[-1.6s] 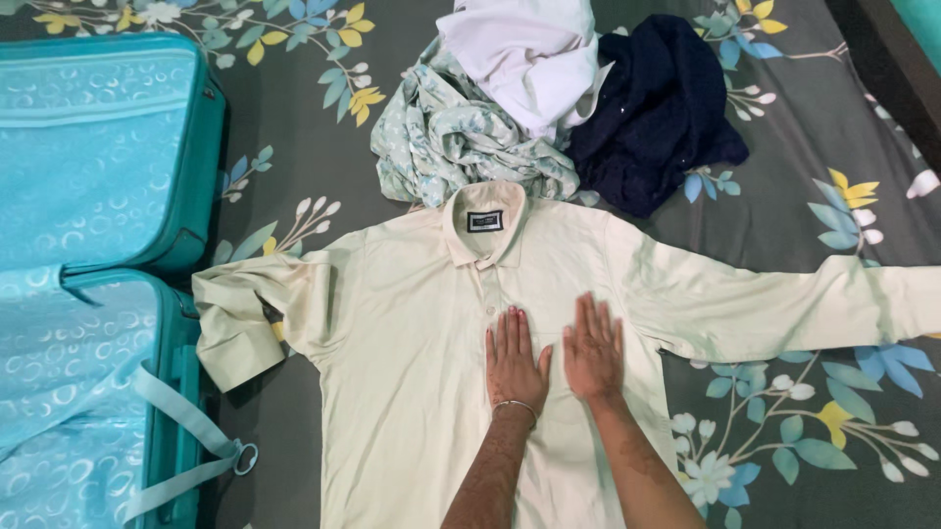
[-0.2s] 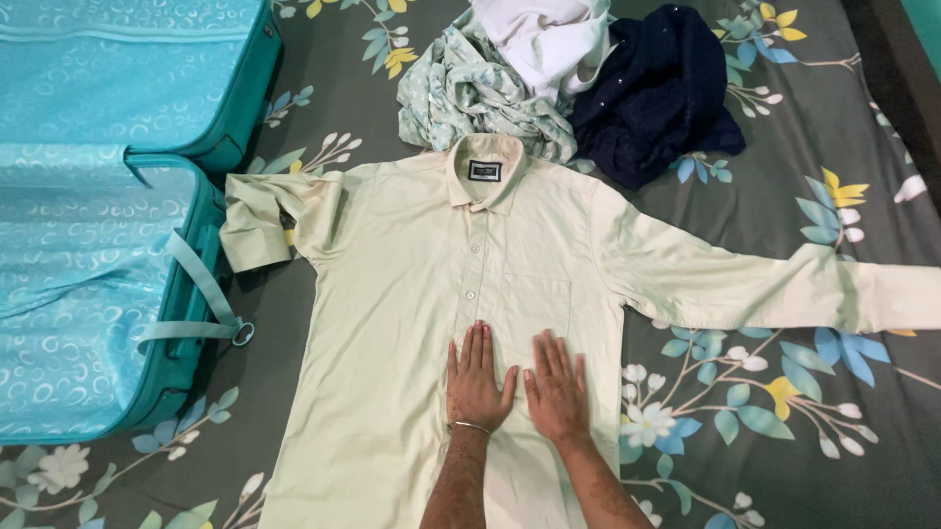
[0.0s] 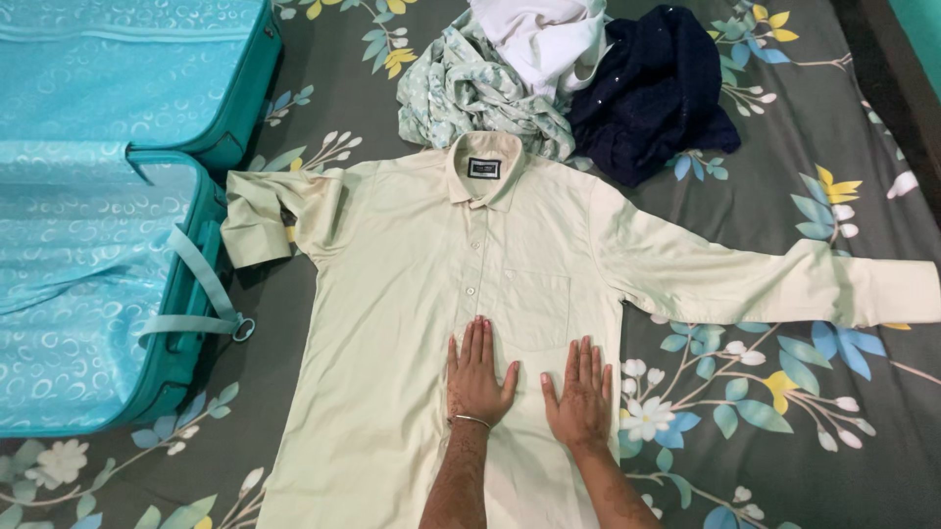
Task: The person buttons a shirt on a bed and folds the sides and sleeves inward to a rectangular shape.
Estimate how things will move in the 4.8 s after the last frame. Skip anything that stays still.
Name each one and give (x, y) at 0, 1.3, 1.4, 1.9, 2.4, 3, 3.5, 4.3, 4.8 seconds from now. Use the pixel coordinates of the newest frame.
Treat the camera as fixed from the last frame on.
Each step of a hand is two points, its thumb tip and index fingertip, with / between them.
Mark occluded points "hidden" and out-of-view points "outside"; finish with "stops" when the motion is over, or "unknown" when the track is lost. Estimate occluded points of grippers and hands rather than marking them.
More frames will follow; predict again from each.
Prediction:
left hand: (515, 361)/(483, 321) (507, 474)/(485, 432) (514, 490)/(497, 444) (516, 505)/(495, 463) outside/(495, 482) outside/(465, 491) outside/(451, 484) outside/(446, 501) outside/(449, 499)
right hand: (544, 376)/(578, 340) (515, 474)/(540, 433) (517, 479)/(531, 437) (515, 498)/(537, 453) (539, 518)/(573, 473) (540, 492)/(587, 465) (554, 512)/(595, 480) (624, 528)/outside (537, 515)/(562, 471)

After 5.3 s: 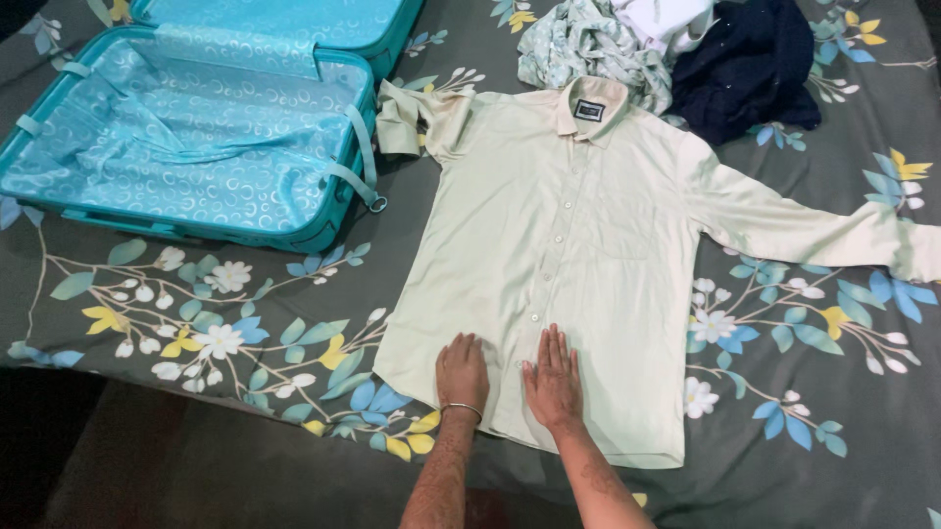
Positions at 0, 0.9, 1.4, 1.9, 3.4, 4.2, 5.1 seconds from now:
left hand: (480, 355)/(478, 340) (401, 306)/(391, 291) (405, 260)/(401, 260) (421, 248)/(410, 251) (473, 241)/(473, 219) (445, 183)/(448, 175) (504, 163)/(506, 147)
right hand: (525, 366)/(549, 332) (500, 334)/(514, 318) (485, 327)/(495, 295) (488, 305)/(494, 293) (484, 299)/(494, 265) (491, 249)/(504, 219) (496, 176)/(511, 150)

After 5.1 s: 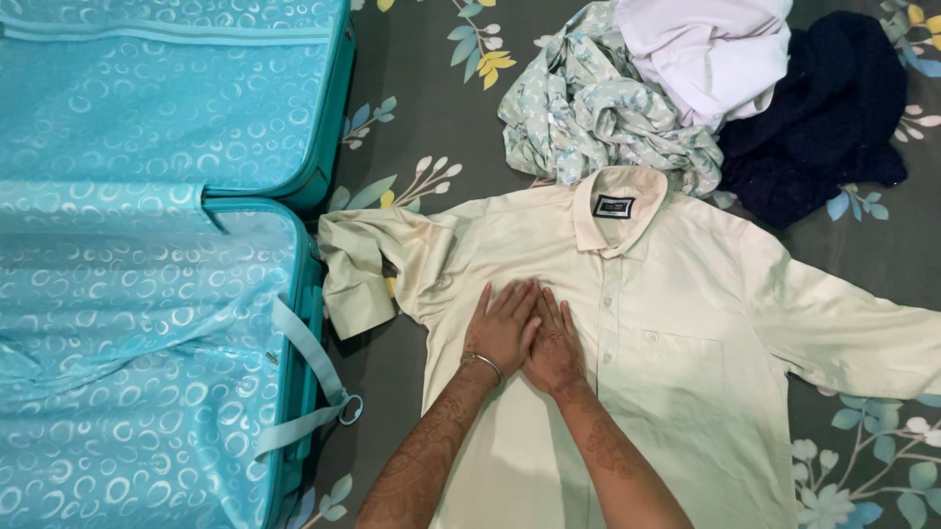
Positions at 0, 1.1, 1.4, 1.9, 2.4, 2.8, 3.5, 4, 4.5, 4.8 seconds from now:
cream long-sleeved button-up shirt: (604, 379) (608, 354) (610, 350) (601, 367) (601, 367) (601, 367) (601, 367) (601, 367) (601, 358) (612, 367)
left hand: (528, 318)/(522, 285) (506, 193)/(503, 186) (525, 216)/(532, 203) (537, 226)/(534, 195) (546, 352)/(531, 317) (565, 367)/(537, 326) (648, 362)/(630, 321) (700, 233)/(719, 219) (714, 215)/(705, 211) (702, 194)/(685, 190)
right hand: (517, 334)/(531, 291) (515, 290)/(539, 244) (527, 271)/(538, 229) (534, 273)/(548, 237) (534, 312)/(555, 271) (622, 340)/(650, 301) (638, 360)/(674, 312) (756, 372)/(754, 362) (769, 387)/(772, 395) (761, 387)/(771, 391)

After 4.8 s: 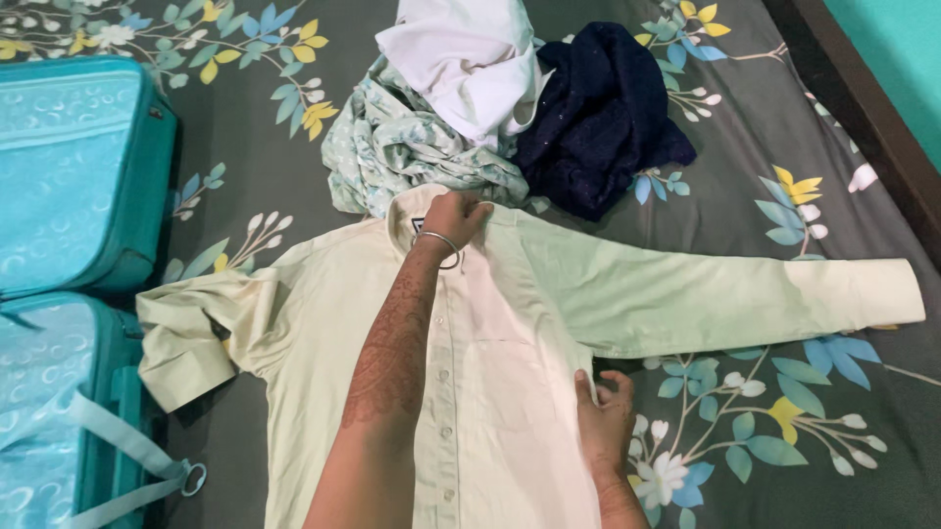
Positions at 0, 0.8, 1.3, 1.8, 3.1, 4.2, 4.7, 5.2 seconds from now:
cream long-sleeved button-up shirt: (445, 382) (404, 436) (378, 462) (406, 447) (575, 203) (519, 361) (502, 395) (518, 393)
left hand: (489, 208)/(481, 205) (340, 177)/(341, 184) (266, 145)/(270, 149) (248, 210)/(288, 195) (374, 191)/(385, 160) outside/(397, 525) outside outside
right hand: (579, 377)/(595, 379) (417, 434)/(455, 391) (417, 464)/(436, 398) (497, 389)/(505, 362) (717, 112)/(720, 86) (585, 488)/(563, 467) outside/(535, 527) outside/(539, 513)

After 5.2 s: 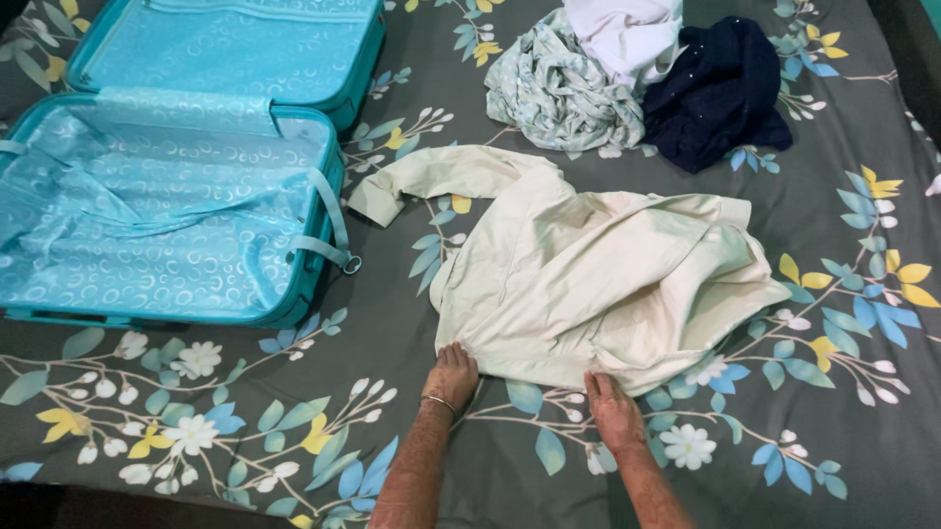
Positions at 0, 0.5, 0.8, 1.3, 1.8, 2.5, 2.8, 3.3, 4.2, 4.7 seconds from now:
cream long-sleeved button-up shirt: (591, 284) (587, 297) (568, 311) (562, 313) (553, 316) (587, 314) (588, 312) (584, 304) (585, 303) (598, 310)
left hand: (465, 367)/(461, 355) (456, 382)/(456, 363) (434, 398)/(432, 381) (484, 393)/(477, 351) (561, 396)/(524, 352) (578, 401)/(537, 346) (579, 405)/(538, 348) (580, 398)/(543, 342) (641, 364)/(634, 338) (653, 374)/(634, 339)
right hand: (603, 400)/(591, 371) (605, 413)/(590, 387) (584, 438)/(567, 412) (578, 437)/(564, 413) (633, 411)/(614, 381) (730, 395)/(729, 394) (767, 395)/(774, 374) (792, 388)/(777, 363) (786, 329)/(801, 324) (802, 347)/(812, 354)

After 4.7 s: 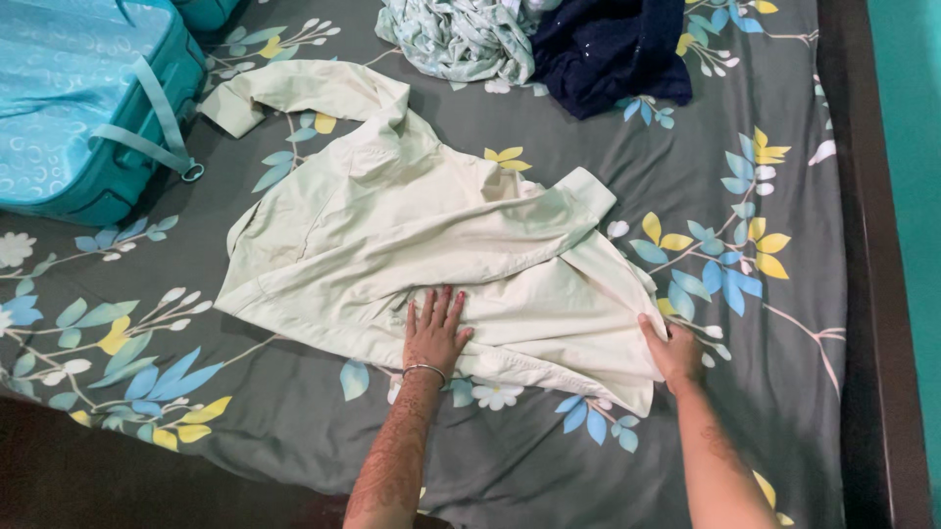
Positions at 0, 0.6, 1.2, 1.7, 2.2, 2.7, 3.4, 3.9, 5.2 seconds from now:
left hand: (470, 330)/(457, 292) (542, 381)/(537, 366) (498, 340)/(494, 323) (490, 337)/(471, 300) (472, 299)/(466, 291) (445, 269)/(449, 266) (424, 262)/(414, 239) (371, 275)/(356, 292) (424, 281)/(435, 247)
right hand: (641, 321)/(656, 331) (635, 362)/(664, 344) (623, 405)/(636, 400) (506, 344)/(523, 287) (509, 344)/(523, 287) (509, 337)/(522, 290) (471, 255)/(458, 248) (383, 287)/(408, 264) (501, 238)/(498, 211)

